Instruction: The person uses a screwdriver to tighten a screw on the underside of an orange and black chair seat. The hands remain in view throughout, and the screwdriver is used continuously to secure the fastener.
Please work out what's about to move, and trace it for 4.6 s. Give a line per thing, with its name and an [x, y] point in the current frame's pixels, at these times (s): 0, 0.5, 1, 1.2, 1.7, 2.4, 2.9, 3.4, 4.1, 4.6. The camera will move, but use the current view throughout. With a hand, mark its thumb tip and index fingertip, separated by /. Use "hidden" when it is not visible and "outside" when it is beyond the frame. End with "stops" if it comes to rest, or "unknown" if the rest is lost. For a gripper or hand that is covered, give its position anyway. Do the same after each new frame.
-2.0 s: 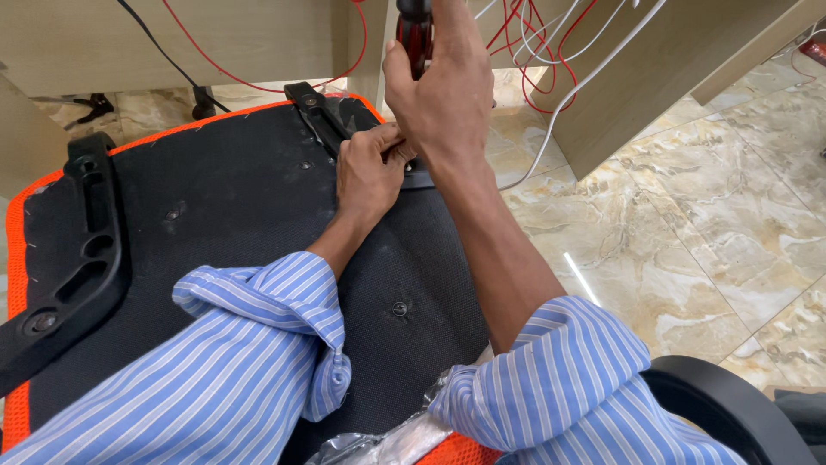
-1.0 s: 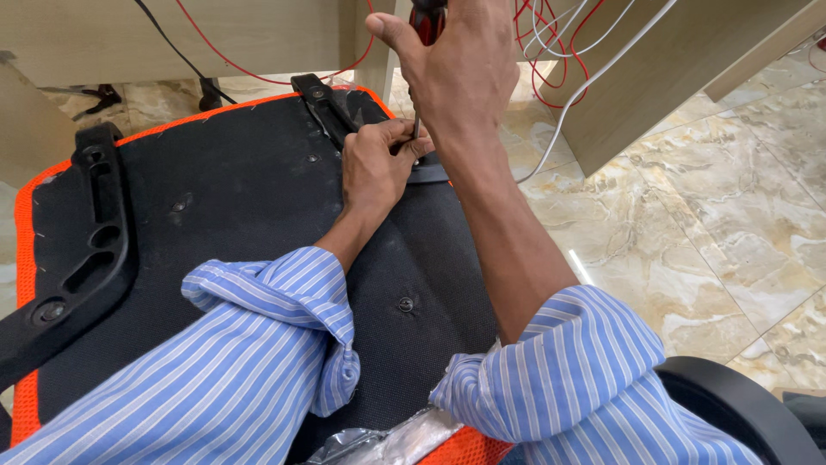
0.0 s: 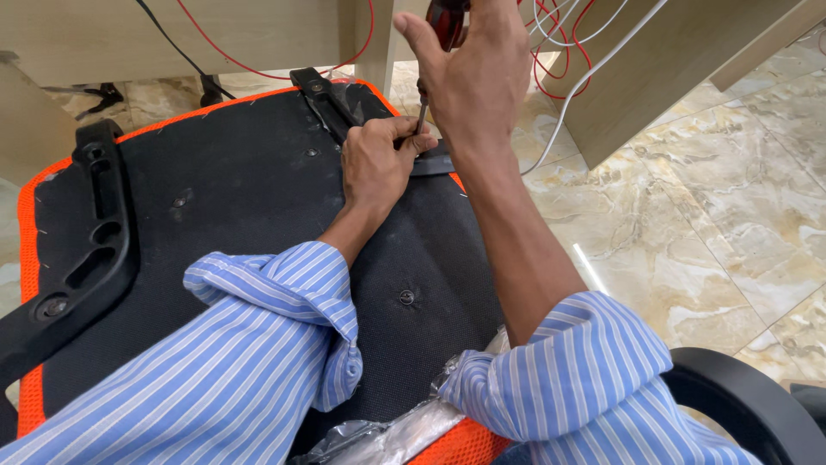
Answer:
red and black screwdriver: [445, 31] [422, 28] [418, 53] [427, 54] [425, 59] [410, 45] [423, 47] [432, 33] [422, 30] [439, 24]
left hand: [437, 134]/[424, 123] [433, 136]/[423, 128] [415, 133]/[412, 139] [416, 134]/[410, 144] [410, 137]/[406, 148] [414, 137]/[408, 146] [417, 141]/[414, 141] [430, 129]/[427, 120] [425, 131]/[419, 105] [433, 138]/[423, 123]
right hand: [404, 19]/[455, 6] [391, 15]/outside [380, 41]/[420, 6] [393, 39]/outside [395, 46]/outside [378, 34]/outside [387, 39]/outside [390, 8]/outside [403, 42]/[432, 17] [422, 31]/[447, 3]

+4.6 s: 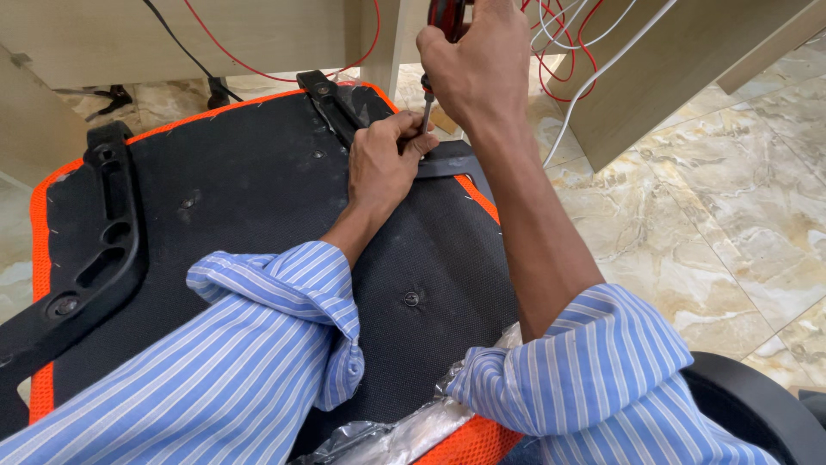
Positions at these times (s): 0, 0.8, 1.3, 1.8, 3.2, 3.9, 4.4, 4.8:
red and black screwdriver: [445, 23] [434, 27] [455, 30] [452, 37] [435, 26] [435, 34] [431, 40] [449, 32]
right hand: [428, 30]/[453, 2] [407, 14]/outside [439, 16]/outside [430, 10]/outside [409, 12]/outside [396, 16]/outside [390, 34]/outside [419, 8]/[460, 11]

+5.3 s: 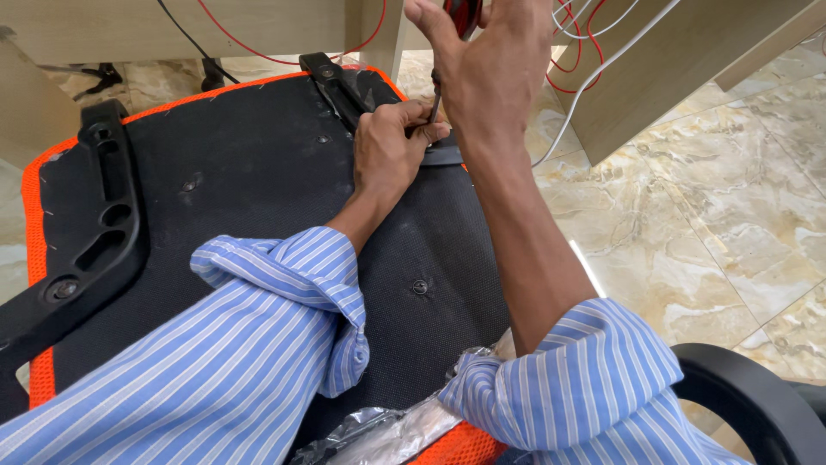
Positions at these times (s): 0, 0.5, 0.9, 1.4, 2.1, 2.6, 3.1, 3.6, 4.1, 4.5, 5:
red and black screwdriver: [461, 23] [439, 18] [446, 6] [446, 3] [446, 7] [431, 9] [443, 15] [461, 19] [459, 13] [444, 16] [444, 15]
left hand: [445, 127]/[439, 105] [441, 122]/[437, 113] [448, 120]/[438, 109] [451, 121]/[438, 112] [439, 118]/[436, 109] [420, 113]/[412, 126] [444, 124]/[438, 113] [451, 119]/[441, 115] stops
right hand: [418, 4]/[477, 8] [388, 2]/[451, 2] outside/[457, 0] outside [425, 14]/outside [405, 16]/outside [427, 13]/outside outside/[458, 3] outside outside [399, 7]/[441, 5]

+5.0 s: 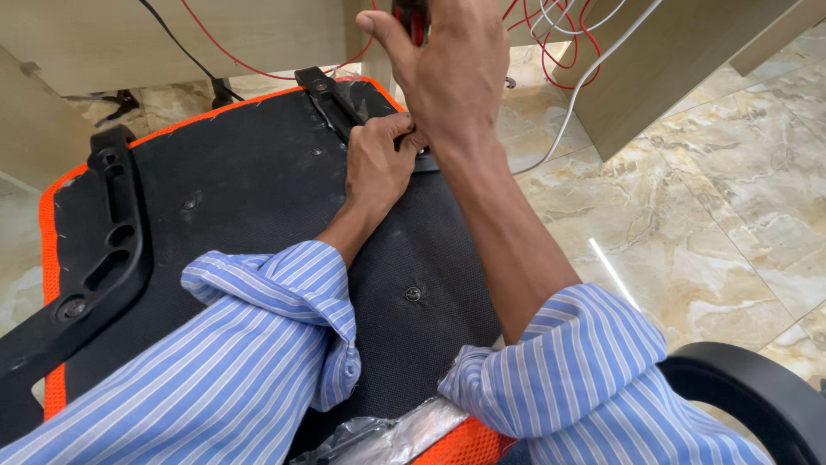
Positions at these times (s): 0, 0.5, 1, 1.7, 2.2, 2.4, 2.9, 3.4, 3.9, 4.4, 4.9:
red and black screwdriver: [414, 26] [415, 32] [410, 17] [430, 38] [437, 20] [414, 74] [430, 23] [428, 30] [417, 82] [423, 110] [412, 40]
right hand: [369, 21]/[411, 16] [383, 16]/outside [376, 9]/[403, 0] [391, 18]/[445, 6] outside/[445, 22] outside/[419, 33] [413, 13]/[432, 3] [394, 21]/[415, 29] [405, 8]/[423, 44] [417, 9]/[445, 46] [376, 20]/[420, 13]

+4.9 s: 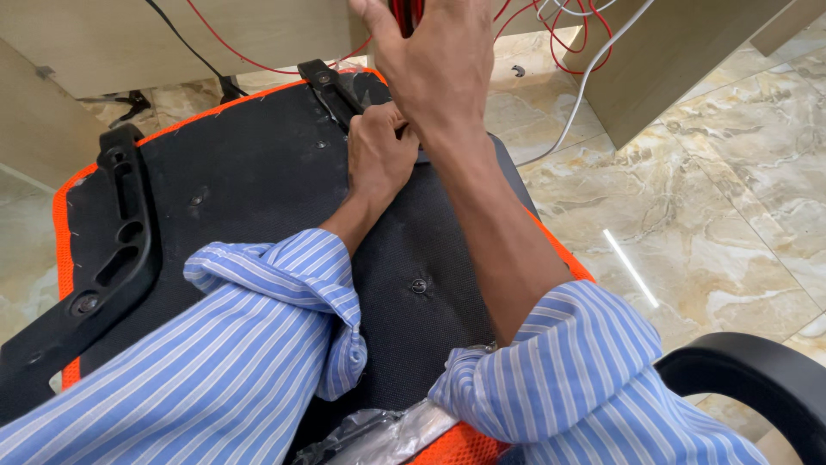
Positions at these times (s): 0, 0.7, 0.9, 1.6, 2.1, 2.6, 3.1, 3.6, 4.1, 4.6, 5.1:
red and black screwdriver: [408, 19] [430, 7] [408, 10] [419, 12] [435, 1] [423, 1] [432, 10] outside outside [430, 2] outside
left hand: [423, 114]/[421, 116] [433, 121]/[422, 113] [436, 125]/[418, 107] [424, 116]/[412, 135] [436, 115]/[432, 106] [435, 120]/[423, 113] [421, 117]/[426, 107] [431, 112]/[428, 98] [428, 113]/[423, 103] [428, 113]/[427, 104] [415, 114]/[424, 106]
right hand: outside outside [392, 2]/outside [392, 18]/outside [396, 3]/outside [396, 6]/outside outside outside outside outside outside

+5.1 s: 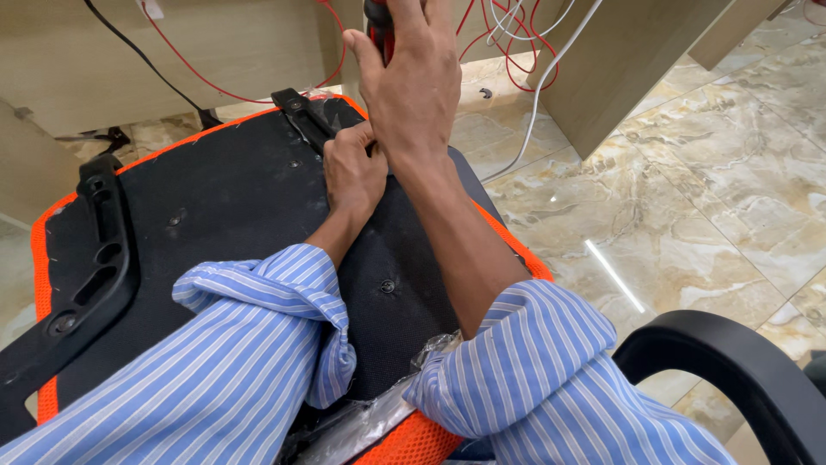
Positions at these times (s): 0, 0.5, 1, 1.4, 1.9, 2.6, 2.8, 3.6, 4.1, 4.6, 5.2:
red and black screwdriver: [382, 41] [380, 30] [381, 28] [374, 28] [384, 36] [393, 53] [399, 42] [379, 41] [403, 36] [384, 37] [376, 33]
left hand: [380, 139]/[388, 132] [378, 138]/[389, 129] [393, 134]/[386, 123] [392, 133]/[386, 127] [399, 131]/[389, 126] [400, 139]/[391, 128] stops
right hand: [355, 37]/outside [349, 34]/[391, 2] [362, 26]/[396, 18] [343, 23]/[388, 9] [354, 17]/[379, 16] [350, 44]/[395, 33] [368, 37]/[409, 18] [355, 40]/outside [376, 31]/outside [344, 37]/[395, 7] [338, 33]/outside

